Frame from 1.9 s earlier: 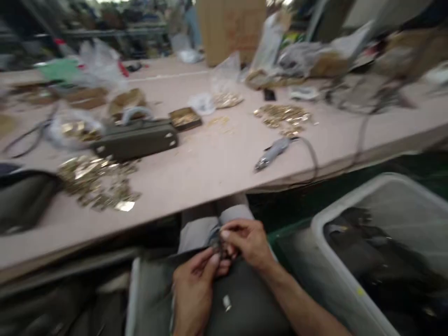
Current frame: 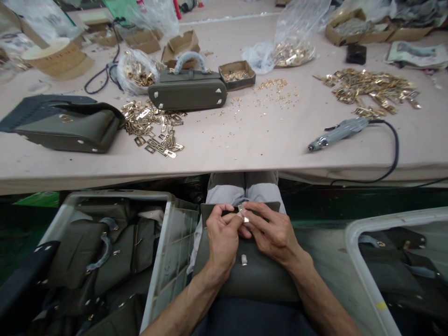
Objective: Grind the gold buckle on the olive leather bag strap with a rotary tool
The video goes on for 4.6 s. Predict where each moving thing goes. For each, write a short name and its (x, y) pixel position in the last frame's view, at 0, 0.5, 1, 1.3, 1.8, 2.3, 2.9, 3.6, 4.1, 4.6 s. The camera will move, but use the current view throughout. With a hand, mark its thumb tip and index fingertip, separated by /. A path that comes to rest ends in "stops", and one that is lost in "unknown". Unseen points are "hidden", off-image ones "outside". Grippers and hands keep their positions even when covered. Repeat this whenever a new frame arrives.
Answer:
olive leather bag with strap: (246, 259) (251, 268) (240, 264) (237, 266) (229, 263) (228, 263) (228, 269) (221, 262) (214, 246) (213, 249)
gold buckle: (243, 215) (242, 210) (236, 204) (232, 206) (221, 206) (222, 209) (220, 212) (216, 214) (212, 213) (209, 214)
left hand: (245, 210)/(235, 209) (243, 221)/(242, 204) (240, 209)/(241, 202) (233, 209)/(236, 204) (226, 206)/(230, 204) (226, 210)/(227, 200) (227, 209)/(226, 214) (219, 212)/(225, 220) (210, 215)/(221, 220) (207, 216)/(219, 220)
right hand: (253, 223)/(241, 214) (248, 211)/(239, 215) (240, 203)/(237, 206) (235, 206)/(232, 209) (219, 201)/(222, 205) (220, 198)/(223, 205) (217, 205)/(224, 211) (210, 204)/(221, 213) (176, 148)/(178, 141) (173, 147)/(178, 146)

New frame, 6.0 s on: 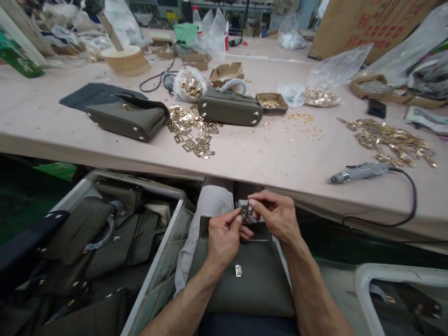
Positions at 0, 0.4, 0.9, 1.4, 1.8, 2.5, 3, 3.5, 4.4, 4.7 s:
olive leather bag with strap: (244, 273) (244, 275) (246, 274) (246, 274) (247, 274) (248, 276) (249, 273) (252, 264) (254, 252) (251, 249)
gold buckle: (246, 211) (244, 217) (244, 217) (243, 214) (244, 215) (249, 223) (248, 221) (249, 217) (247, 219) (244, 218)
left hand: (245, 215)/(246, 208) (244, 218)/(247, 209) (247, 221)/(250, 212) (247, 220)/(248, 210) (249, 219)/(248, 209) (251, 225)/(254, 223) (251, 223)/(253, 224) (253, 218)/(249, 217) (251, 220)/(250, 220) (248, 220)/(247, 219)
right hand: (251, 202)/(249, 200) (247, 210)/(245, 208) (247, 210)/(245, 208) (250, 211)/(245, 207) (251, 212)/(245, 207) (254, 222)/(250, 221) (252, 222)/(245, 219) (259, 213)/(250, 201) (262, 164)/(264, 147) (270, 168)/(274, 154)

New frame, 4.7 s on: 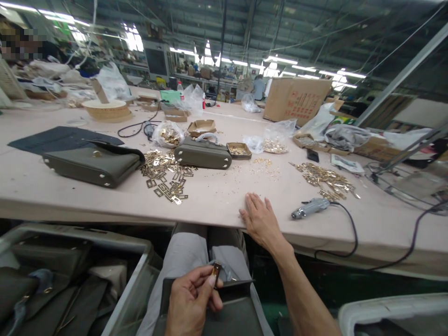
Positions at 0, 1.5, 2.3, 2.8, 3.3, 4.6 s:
olive leather bag with strap: (224, 315) (225, 318) (223, 311) (223, 313) (222, 316) outside
grey corded rotary tool: (311, 208) (269, 190) (260, 185) (261, 185) (262, 186) (279, 249)
right hand: (240, 210)/(243, 196) (270, 176)/(273, 180) (259, 172)/(262, 176) (260, 174)/(263, 177) (262, 172)/(265, 178) (260, 234)/(266, 231)

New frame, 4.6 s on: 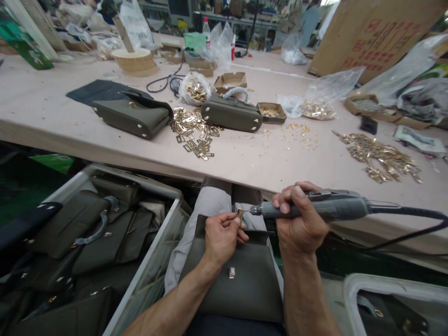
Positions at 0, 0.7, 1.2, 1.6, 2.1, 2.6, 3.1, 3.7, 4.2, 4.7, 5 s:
olive leather bag with strap: (234, 276) (233, 276) (231, 276) (239, 263) (240, 253) (241, 247) (243, 240) (240, 239) stops
grey corded rotary tool: (314, 206) (298, 209) (282, 211) (267, 213) (314, 194) (310, 144) (305, 150) stops
left hand: (243, 217)/(242, 217) (242, 217)/(242, 217) (242, 217)/(242, 219) (242, 217)/(238, 232) (249, 222)/(248, 226) (244, 217)/(244, 217) (244, 214)/(244, 213) stops
right hand: (295, 189)/(302, 188) (270, 196)/(278, 193) unknown

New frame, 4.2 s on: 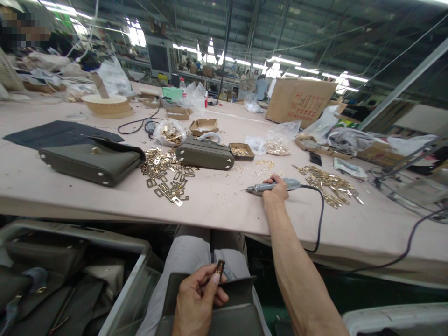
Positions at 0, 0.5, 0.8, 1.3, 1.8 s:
olive leather bag with strap: (221, 314) (221, 314) (221, 316) outside outside
grey corded rotary tool: (274, 187) (275, 187) (275, 187) (290, 196) (278, 253)
right hand: (274, 175)/(279, 180) (274, 176)/(280, 181) (274, 176)/(280, 181) (289, 184)/(293, 190) (267, 238)/(275, 235)

